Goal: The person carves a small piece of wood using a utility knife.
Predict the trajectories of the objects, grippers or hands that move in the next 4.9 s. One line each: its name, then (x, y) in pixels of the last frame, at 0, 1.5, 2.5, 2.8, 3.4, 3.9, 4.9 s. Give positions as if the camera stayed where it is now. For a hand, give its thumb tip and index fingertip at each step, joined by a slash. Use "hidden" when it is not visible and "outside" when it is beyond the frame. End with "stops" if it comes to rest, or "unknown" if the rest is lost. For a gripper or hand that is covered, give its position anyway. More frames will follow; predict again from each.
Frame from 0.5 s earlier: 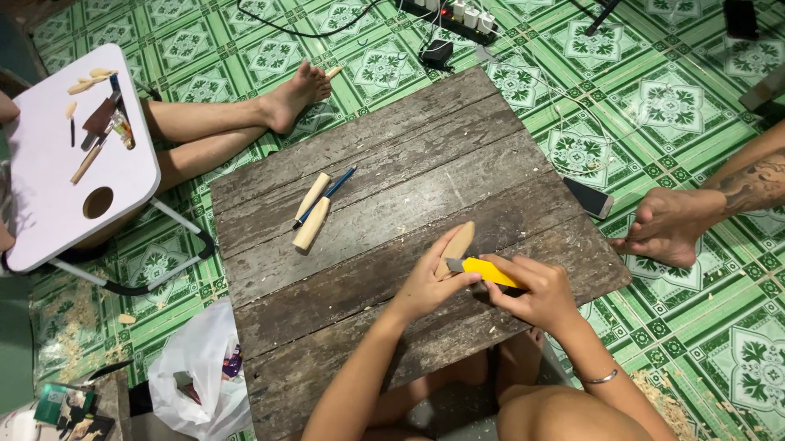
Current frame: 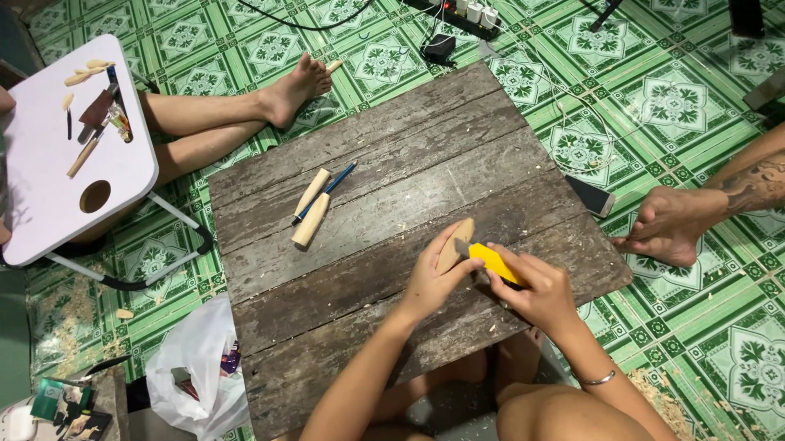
left hand: (484, 263)/(467, 219) (474, 273)/(464, 221) (485, 276)/(477, 226) (483, 279)/(477, 226) (485, 277)/(480, 231) (486, 277)/(475, 233) (482, 275)/(472, 232)
right hand: (487, 275)/(487, 249) (486, 278)/(486, 259) (482, 284)/(481, 264) (484, 282)/(477, 258) stops

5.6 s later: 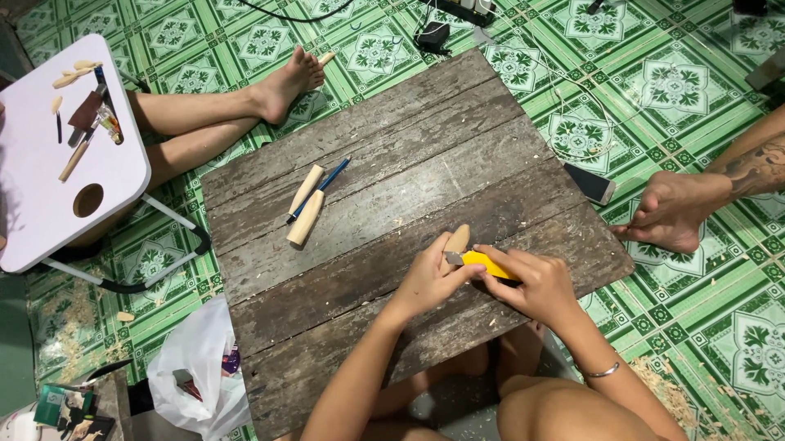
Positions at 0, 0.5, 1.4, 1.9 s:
yellow utility knife: (485, 263) (488, 264) (506, 244) (484, 266)
left hand: (487, 271)/(468, 257) (483, 271)/(464, 259) (451, 242)/(463, 228) (476, 264)/(477, 234)
right hand: (483, 274)/(478, 252) (485, 275)/(484, 254) (507, 252)/(512, 236) (483, 275)/(484, 256)

